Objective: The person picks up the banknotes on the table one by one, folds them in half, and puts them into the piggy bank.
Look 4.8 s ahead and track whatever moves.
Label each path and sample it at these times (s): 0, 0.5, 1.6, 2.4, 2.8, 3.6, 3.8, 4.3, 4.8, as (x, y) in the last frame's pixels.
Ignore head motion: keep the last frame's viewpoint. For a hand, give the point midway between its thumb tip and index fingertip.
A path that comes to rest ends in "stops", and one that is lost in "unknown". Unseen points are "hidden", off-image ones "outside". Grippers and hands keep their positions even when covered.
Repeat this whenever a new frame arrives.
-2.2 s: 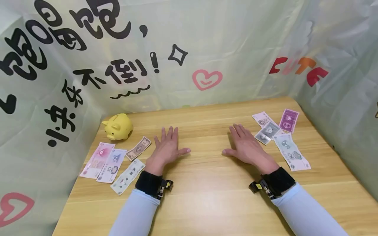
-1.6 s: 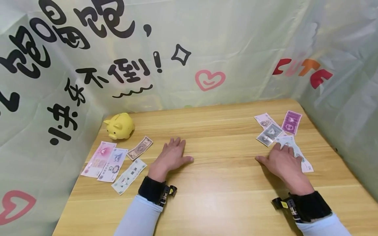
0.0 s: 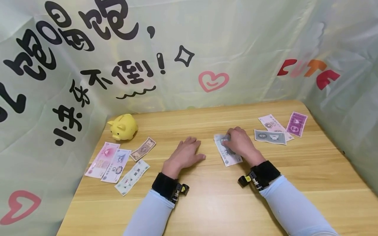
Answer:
pale blue-green banknote: (227, 149) (210, 142) (206, 134) (205, 134) (206, 134) (206, 139) (206, 139) (200, 134) (205, 131)
left hand: (206, 149) (208, 142) (201, 131) (199, 129) (199, 129) (203, 134) (203, 133) (196, 129) (204, 137)
right hand: (229, 140) (220, 134) (215, 133) (217, 130) (216, 131) (212, 137) (212, 137) (211, 141) (214, 134)

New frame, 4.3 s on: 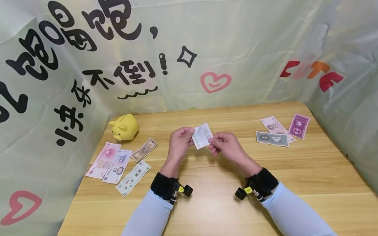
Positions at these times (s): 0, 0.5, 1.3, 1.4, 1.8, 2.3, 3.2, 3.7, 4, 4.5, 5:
left hand: (198, 130) (206, 138) (202, 132) (202, 132) (204, 131) (208, 136) (206, 136) (207, 137) (206, 135) stops
right hand: (213, 142) (216, 135) (217, 132) (217, 133) (219, 132) (215, 137) (215, 139) (215, 138) (216, 136) stops

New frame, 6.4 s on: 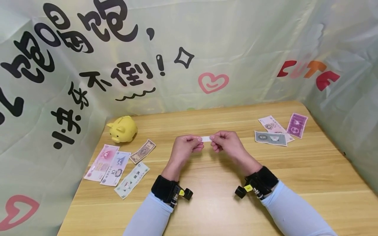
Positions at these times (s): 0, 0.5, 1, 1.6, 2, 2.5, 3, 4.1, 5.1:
pale blue-green banknote: (206, 139) (207, 137) (213, 133) (216, 133) (216, 133) (216, 133) (217, 133) (220, 130) (217, 111)
yellow piggy bank: (122, 130) (122, 130) (122, 130) (122, 130) (121, 128) (123, 128) (133, 127) (194, 126) (211, 128)
left hand: (205, 139) (204, 138) (205, 137) (145, 116) (128, 119) (120, 126) (128, 123) (196, 127) (210, 127)
right hand: (214, 139) (212, 138) (218, 134) (221, 134) (221, 134) (221, 135) (221, 134) (223, 130) (222, 108)

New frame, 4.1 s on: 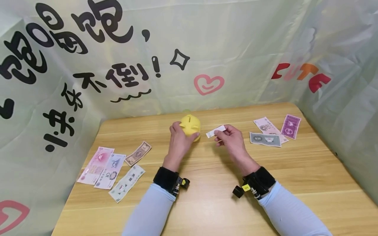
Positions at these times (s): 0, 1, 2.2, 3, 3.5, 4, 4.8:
pale blue-green banknote: (216, 131) (213, 112) hidden hidden hidden hidden hidden
yellow piggy bank: (190, 127) (207, 129) stops
left hand: (191, 128) (206, 128) (206, 128) (206, 127) (205, 127) (204, 125) (198, 138)
right hand: (219, 131) (217, 109) (210, 116) (211, 123) (211, 121) (221, 125) (243, 138)

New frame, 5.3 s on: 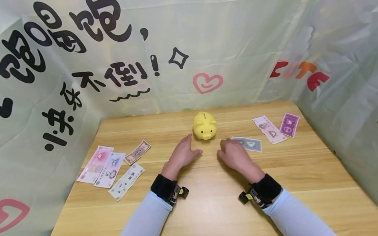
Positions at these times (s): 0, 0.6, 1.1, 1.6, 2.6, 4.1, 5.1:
dark gray banknote: (246, 144) (235, 147) (231, 153) (214, 155) (204, 136) (203, 137) (204, 144)
left hand: (199, 142) (199, 145) (202, 150) (212, 147) (197, 134) (200, 137) (200, 136)
right hand: (224, 151) (233, 143) (230, 151) (214, 153) (219, 132) (212, 136) (211, 135)

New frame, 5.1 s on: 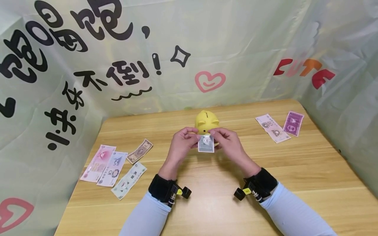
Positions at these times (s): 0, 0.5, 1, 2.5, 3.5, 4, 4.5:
right hand: (213, 134) (211, 140) (209, 143) (216, 135) (211, 141) (213, 138) (213, 136)

